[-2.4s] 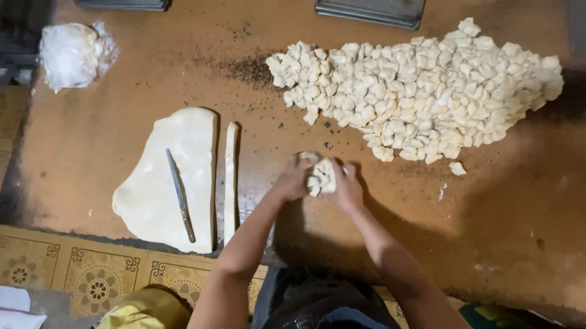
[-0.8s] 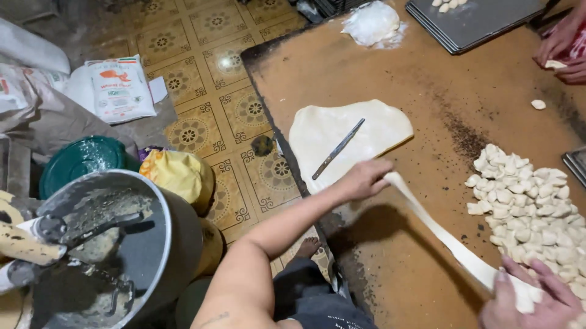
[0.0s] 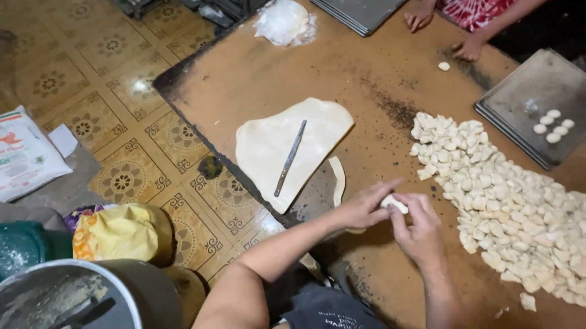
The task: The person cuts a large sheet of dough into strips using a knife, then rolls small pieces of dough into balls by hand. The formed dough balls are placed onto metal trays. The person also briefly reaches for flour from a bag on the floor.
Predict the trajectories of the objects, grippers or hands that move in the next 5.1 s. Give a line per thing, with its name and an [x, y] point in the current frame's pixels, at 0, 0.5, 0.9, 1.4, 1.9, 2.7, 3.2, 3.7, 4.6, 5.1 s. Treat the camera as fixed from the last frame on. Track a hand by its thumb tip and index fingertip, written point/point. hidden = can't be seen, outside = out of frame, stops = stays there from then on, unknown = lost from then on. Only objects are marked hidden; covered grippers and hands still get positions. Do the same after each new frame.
long dough strip: [366, 212] [359, 223] [357, 216] [349, 208] [345, 218] [359, 210] [354, 209] [345, 203] [184, 165] [72, 145]
left hand: [392, 218]/[398, 194] [392, 255]/[389, 253] [371, 228]/[393, 208] [368, 224]/[388, 190] [366, 204]/[370, 203] [381, 219]/[406, 197] [379, 220]/[411, 192] [374, 216]/[375, 220] [188, 157]/[181, 157] [61, 143]/[63, 145]
right hand: [385, 209]/[392, 196] [396, 229]/[402, 235] [372, 228]/[376, 220] [371, 214]/[374, 200] [370, 211]/[382, 190] [383, 216]/[386, 214] [373, 212]/[384, 205] [369, 215]/[396, 189] [187, 170]/[183, 161] [73, 132]/[63, 125]

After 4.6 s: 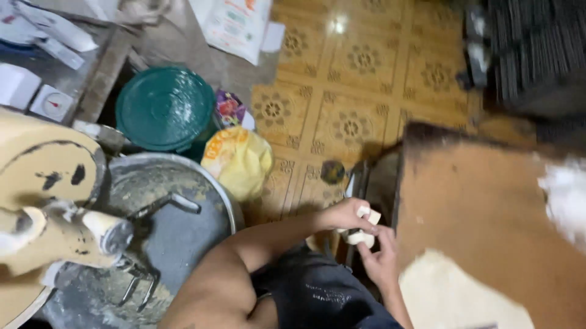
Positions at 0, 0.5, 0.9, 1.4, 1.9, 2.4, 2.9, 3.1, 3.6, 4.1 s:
long dough strip: [364, 227] [305, 99] [227, 59] [203, 43] [225, 29] [207, 19] [239, 33] [257, 45] [310, 124] [462, 256]
open beige flour sack: [188, 41] [188, 41] [188, 41] [188, 41] [168, 43] [136, 24] [173, 24] [159, 17] hidden hidden
left hand: [375, 223]/[368, 213] [302, 91]/[300, 89] [239, 61]/[235, 58] [212, 40]/[206, 40] [223, 25]/[222, 31] [218, 11]/[216, 15] [246, 26]/[244, 29] [260, 40]/[255, 42] [312, 117]/[311, 125] [439, 255]/[450, 263]
right hand: [364, 236]/[370, 226] [322, 97]/[322, 85] outside outside outside outside outside outside [211, 116]/[209, 121] [274, 263]/[275, 269]

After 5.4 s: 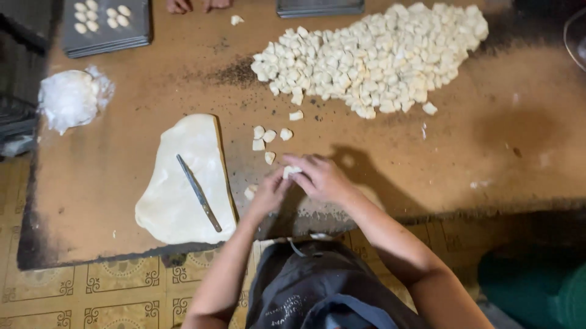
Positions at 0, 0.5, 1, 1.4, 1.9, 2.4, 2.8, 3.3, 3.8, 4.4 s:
long dough strip: [275, 181] [272, 181] [273, 165] [276, 179] [283, 175] [295, 185] [299, 167] [293, 171] [307, 176] [310, 169]
left hand: [294, 181]/[300, 173] [297, 178]/[297, 181] [283, 174]/[282, 147] [302, 175]/[301, 180] [284, 177]/[285, 159] [306, 188]/[309, 185] [299, 174]/[303, 169] [298, 180]/[303, 167] [307, 181]/[309, 182] [312, 178]/[313, 177]
right hand: [289, 177]/[284, 165] [287, 174]/[292, 162] [278, 169]/[278, 166] [290, 166]/[299, 160] [286, 172]/[282, 166] [308, 167]/[315, 156] [299, 171]/[295, 162] [304, 166]/[312, 150] [301, 158]/[313, 155] [303, 155]/[314, 150]

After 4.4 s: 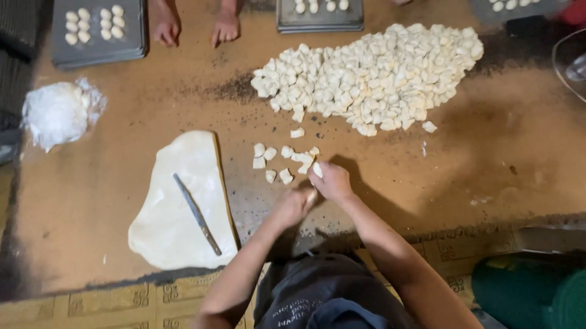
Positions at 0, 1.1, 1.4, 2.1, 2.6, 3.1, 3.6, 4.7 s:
long knife: [197, 214] [197, 214] [197, 214] [197, 214] [197, 214] [197, 214] [197, 214] [142, 200]
long dough strip: [313, 187] [305, 176] hidden hidden hidden hidden hidden hidden
handful of dough pieces: [285, 160] [285, 160] [285, 160] [285, 160] [289, 159] [299, 95] hidden hidden
left hand: [317, 198]/[317, 196] [307, 189]/[309, 193] [289, 191]/[296, 165] [284, 159]/[302, 166] [280, 183]/[256, 152] [276, 130]/[263, 100] [235, 246]/[237, 241] [194, 243]/[185, 235]
right hand: [306, 172]/[316, 167] [295, 177]/[302, 170] [293, 186]/[297, 168] [293, 181]/[291, 165] [303, 188]/[319, 154] [317, 103]/[329, 86] [244, 234]/[240, 220] [167, 198]/[170, 190]

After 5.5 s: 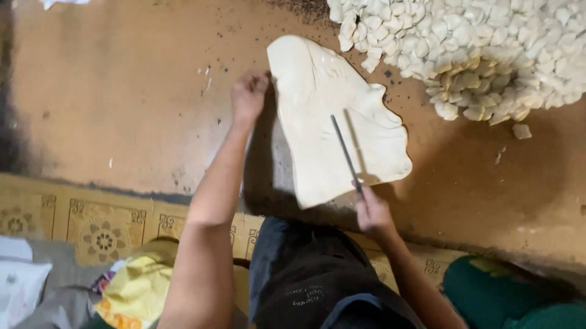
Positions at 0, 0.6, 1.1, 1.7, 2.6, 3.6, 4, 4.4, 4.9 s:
long knife: [349, 159] [279, 50] [328, 263] [285, 34] [292, 39] [334, 117] stops
long dough strip: hidden hidden [283, 130] [283, 130] [283, 130] [283, 130] [281, 127] [336, 154] outside
left hand: [271, 83]/[267, 82] [270, 76]/[268, 74] [270, 120]/[265, 115] [262, 147]/[255, 152] [260, 146]/[255, 153] [288, 159]/[280, 154] [301, 190]/[288, 178] [252, 193]/[265, 176] [470, 224]/[467, 178]
right hand: [359, 200]/[354, 187] [288, 95]/[283, 63] [340, 298]/[339, 260] [294, 84]/[288, 54] [295, 87]/[296, 52] [290, 162]/[291, 138] [248, 73]/[259, 65] [404, 150]/[416, 151] outside

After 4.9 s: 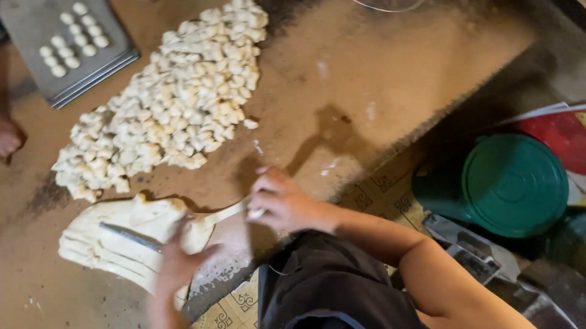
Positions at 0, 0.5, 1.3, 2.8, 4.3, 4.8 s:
long dough strip: [224, 213] [232, 200] [239, 205] [245, 230] [223, 227] [215, 227]
left hand: [217, 245]/[195, 215] [291, 205]/[278, 179] [259, 195]/[239, 188] [268, 191]/[254, 176] [255, 208]/[251, 208] [244, 213]/[245, 216]
right hand: [244, 219]/[250, 208] [244, 204]/[242, 191] [253, 200]/[240, 192] [263, 195]/[256, 189] [245, 199]/[233, 187] [226, 195]/[229, 181]

